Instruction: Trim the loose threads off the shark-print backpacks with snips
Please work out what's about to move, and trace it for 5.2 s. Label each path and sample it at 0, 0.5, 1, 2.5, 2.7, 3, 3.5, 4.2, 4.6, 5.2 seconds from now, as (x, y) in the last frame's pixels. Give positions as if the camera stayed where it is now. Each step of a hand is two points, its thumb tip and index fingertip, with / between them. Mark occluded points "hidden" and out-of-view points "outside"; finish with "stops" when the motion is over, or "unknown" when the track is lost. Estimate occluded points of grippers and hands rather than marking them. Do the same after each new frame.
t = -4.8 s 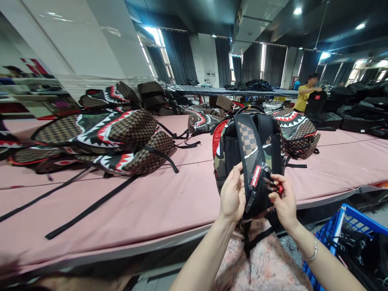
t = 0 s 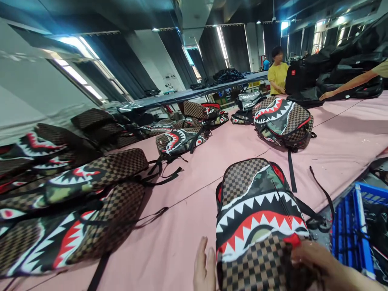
shark-print checkered backpack: (259, 230) (275, 272) (268, 245) (268, 252) (270, 257) (264, 255) (259, 240) (261, 244) (260, 241) (262, 240)
thread snips with red ribbon: (293, 242) (324, 240) hidden (333, 254) (342, 257) (344, 258) (348, 261) (342, 234) (341, 244) (338, 246)
right hand: (302, 254)/(292, 250) (316, 242)/(306, 231) (319, 213)/(314, 212) (339, 260)/(340, 265) (346, 262)/(343, 259) (353, 266)/(347, 260) (350, 263)/(349, 257) (344, 241)/(340, 232) (348, 250)/(339, 239) (344, 252)/(335, 243)

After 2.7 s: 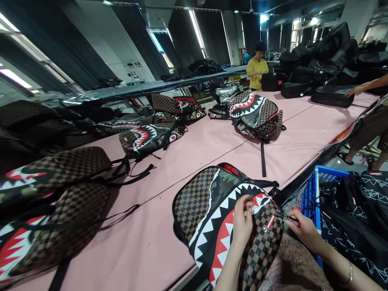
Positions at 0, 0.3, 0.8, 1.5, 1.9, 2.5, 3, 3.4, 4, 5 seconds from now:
shark-print checkered backpack: (229, 226) (227, 227) (224, 218) (225, 219) (224, 217) (225, 216) (223, 219) (220, 223) (219, 225) (225, 225)
thread snips with red ribbon: (286, 218) (287, 218) (288, 220) (285, 201) (286, 209) (283, 211) (290, 247) (280, 252) (277, 253) (275, 253)
left hand: (251, 207)/(251, 198) (258, 237)/(255, 223) (271, 258)/(262, 229) (270, 241)/(265, 228) (275, 218)/(277, 220) (248, 224)/(249, 215) (264, 232)/(264, 240) (262, 234)/(263, 240) (261, 237)/(262, 242) (260, 237)/(262, 243)
right hand: (288, 220)/(287, 220) (292, 222)/(289, 219) (289, 220)/(290, 217) (285, 205)/(285, 200) (290, 212)/(286, 206) (286, 213)/(282, 209) (285, 239)/(287, 245) (277, 245)/(280, 253) (272, 243)/(273, 254) (272, 242)/(274, 253)

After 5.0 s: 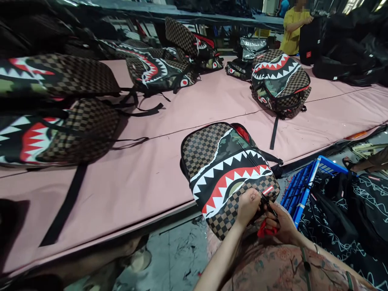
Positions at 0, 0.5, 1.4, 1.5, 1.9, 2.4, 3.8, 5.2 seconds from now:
shark-print checkered backpack: (229, 176) (229, 173) (231, 171) (231, 171) (230, 171) (228, 170) (231, 179) (229, 167)
thread snips with red ribbon: (270, 209) (274, 204) (286, 174) (286, 174) (282, 175) (275, 180) hidden hidden
left hand: (259, 194)/(259, 199) (260, 195)/(259, 200) (257, 215)/(258, 217) (257, 213)/(257, 215) (254, 211)/(254, 213) (252, 211)/(252, 214) (227, 154)/(227, 154) (215, 149)/(215, 151)
right hand: (270, 201)/(267, 209) (278, 201)/(275, 207) (282, 181)/(281, 180) (283, 180)/(282, 179) (280, 183)/(279, 181) (272, 187)/(272, 185) (251, 142)/(251, 142) (269, 157)/(268, 157)

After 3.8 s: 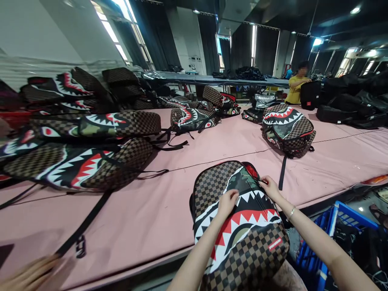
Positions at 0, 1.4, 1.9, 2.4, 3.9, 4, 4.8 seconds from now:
shark-print checkered backpack: (239, 222) (238, 207) (247, 213) (263, 193) (265, 205) stops
left hand: (238, 193)/(238, 192) (227, 187)/(226, 189) unknown
right hand: (261, 182)/(261, 181) (280, 199)/(278, 198) (295, 207)/(289, 204) (263, 258)/(247, 257) (259, 235)/(254, 229) stops

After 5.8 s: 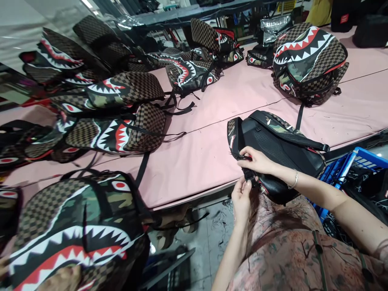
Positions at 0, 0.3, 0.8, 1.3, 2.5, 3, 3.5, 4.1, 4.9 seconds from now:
thread snips with red ribbon: (246, 158) (259, 167) (257, 170) (254, 166) (257, 182) (262, 183) (264, 178) (256, 178) (263, 179)
left hand: (251, 182)/(249, 176) (247, 181)/(248, 177) (249, 181)/(249, 177) (250, 181)/(250, 176) (247, 181)/(240, 171) (201, 181)/(210, 184) (250, 173)/(248, 179) (248, 184)/(246, 178) (246, 175)/(249, 185)
right hand: (241, 162)/(243, 158) (260, 168)/(258, 166) (258, 172)/(256, 171) (255, 168)/(253, 167) (252, 181)/(252, 183) (256, 182)/(258, 187) (257, 181)/(255, 177) (249, 183)/(251, 181) (257, 186)/(261, 181)

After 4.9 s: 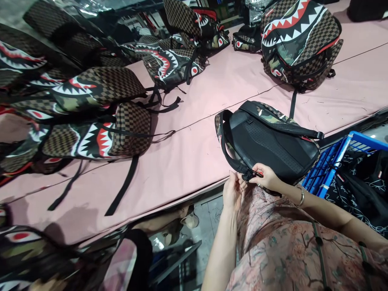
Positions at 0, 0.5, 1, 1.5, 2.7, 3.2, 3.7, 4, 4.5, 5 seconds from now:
thread snips with red ribbon: (256, 174) (264, 174) (262, 173) (260, 173) (264, 163) (260, 165) (259, 169) (269, 173) (258, 175) (271, 172)
left hand: (237, 172)/(242, 181) (252, 179)/(249, 177) (253, 179)/(251, 178) (254, 176)/(254, 177) (238, 169)/(240, 162) (245, 189)/(247, 179) (217, 203)/(217, 193) (244, 188)/(236, 168) (249, 191)/(241, 170) (244, 189)/(246, 177)
right hand: (250, 181)/(254, 176) (264, 176)/(261, 174) (263, 174)/(262, 176) (265, 174)/(263, 171) (256, 172)/(256, 168) (255, 165)/(258, 168) (254, 170)/(255, 169) (267, 176)/(262, 171) (263, 178)/(258, 177) (270, 177)/(264, 172)

